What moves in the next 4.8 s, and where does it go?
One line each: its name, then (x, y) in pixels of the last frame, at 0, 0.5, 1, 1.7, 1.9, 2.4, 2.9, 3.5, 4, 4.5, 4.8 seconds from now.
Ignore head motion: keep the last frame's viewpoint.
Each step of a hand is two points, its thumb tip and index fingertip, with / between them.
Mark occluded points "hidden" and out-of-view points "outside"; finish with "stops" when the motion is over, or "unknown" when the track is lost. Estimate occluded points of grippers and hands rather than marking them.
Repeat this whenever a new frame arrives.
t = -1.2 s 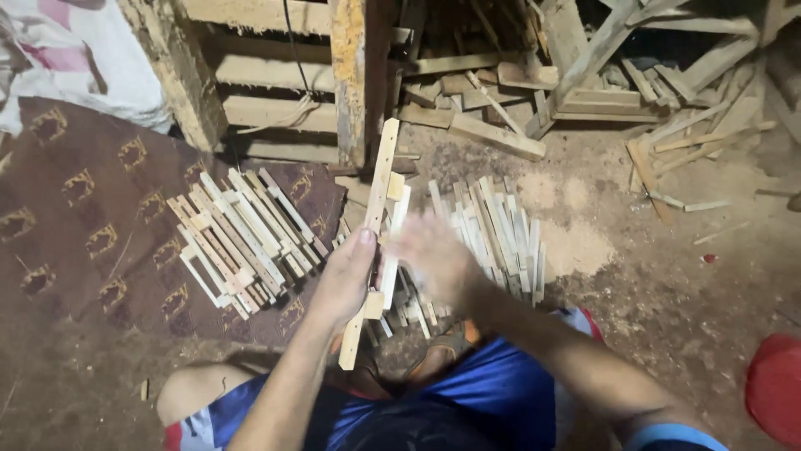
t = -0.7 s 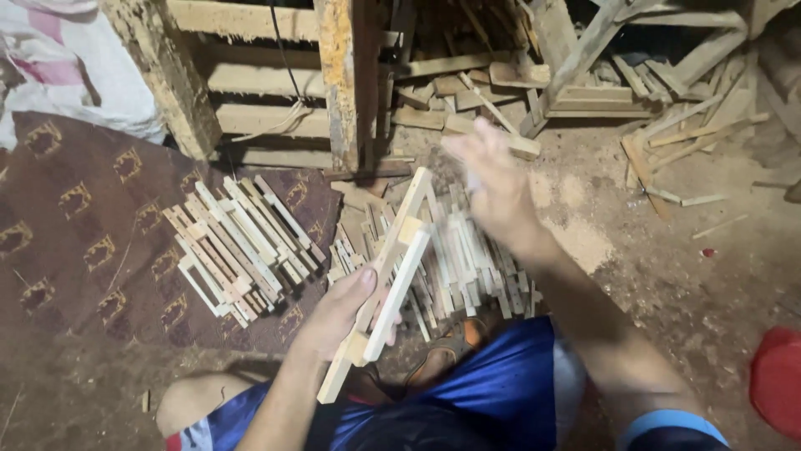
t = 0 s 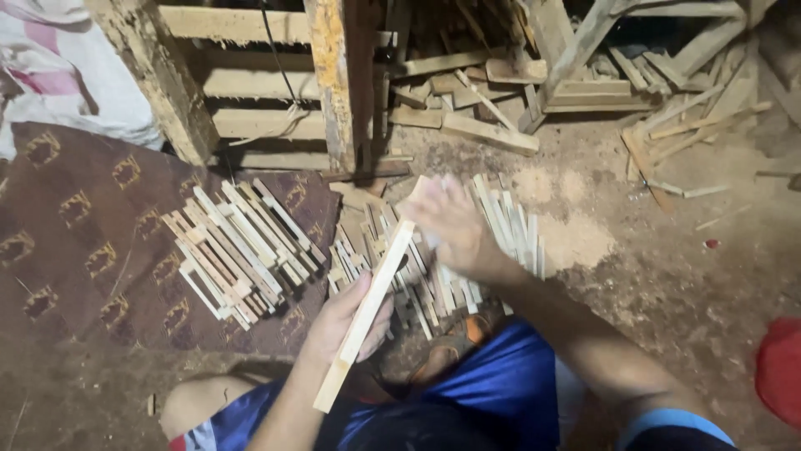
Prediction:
wooden handle made of slats: (372, 298) (379, 295) (372, 318) (370, 271) (358, 263) (307, 232) (316, 233) (307, 239) (320, 235) (374, 259) (386, 272)
piece of sandpaper: (423, 210) (426, 204) (410, 247) (393, 290) (390, 305) (382, 305) (383, 317) (390, 323) (420, 259) (356, 359) (394, 263)
left hand: (363, 264)/(377, 300) (372, 270)/(408, 269) (366, 253)/(398, 277) (354, 208)/(380, 217) (333, 191)/(359, 203) (256, 188)/(278, 197) (291, 183)/(276, 195) (280, 178)/(270, 192) (237, 222)/(277, 205) (356, 249)/(364, 255) (375, 253)/(387, 254)
right hand: (439, 216)/(404, 196) (430, 202)/(406, 188) (416, 246)/(394, 229) (386, 279)/(366, 272) (381, 293)/(361, 279) (386, 306)/(373, 289) (389, 313)/(362, 303) (394, 310)/(361, 301) (438, 257)/(427, 256) (360, 359)/(340, 353) (379, 282)/(359, 271)

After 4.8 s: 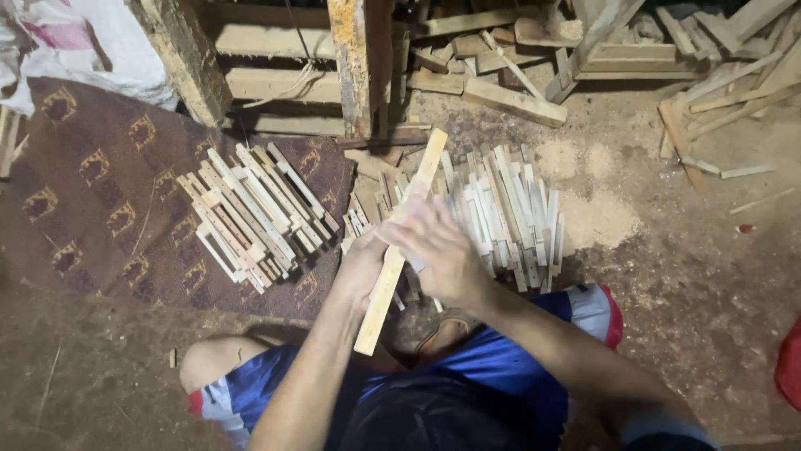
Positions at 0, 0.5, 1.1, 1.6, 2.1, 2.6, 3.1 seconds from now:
wooden handle made of slats: (399, 246) (401, 259) (394, 270) (399, 266) (409, 261) (407, 239) (391, 243)
piece of sandpaper: (407, 238) (433, 190) (461, 156) (472, 156) (454, 186) (438, 203) (436, 191)
left hand: (388, 226)/(401, 228) (384, 238)/(399, 242) (405, 261)/(433, 265) (387, 278)/(449, 277) (406, 243)/(438, 264) (419, 256)/(401, 261) (408, 262)/(398, 261)
right hand: (390, 256)/(370, 245) (440, 196)/(416, 178) (449, 184)/(431, 166) (458, 185)/(448, 169) (440, 198)/(433, 176) (450, 198)/(423, 181) (440, 201)/(408, 190)

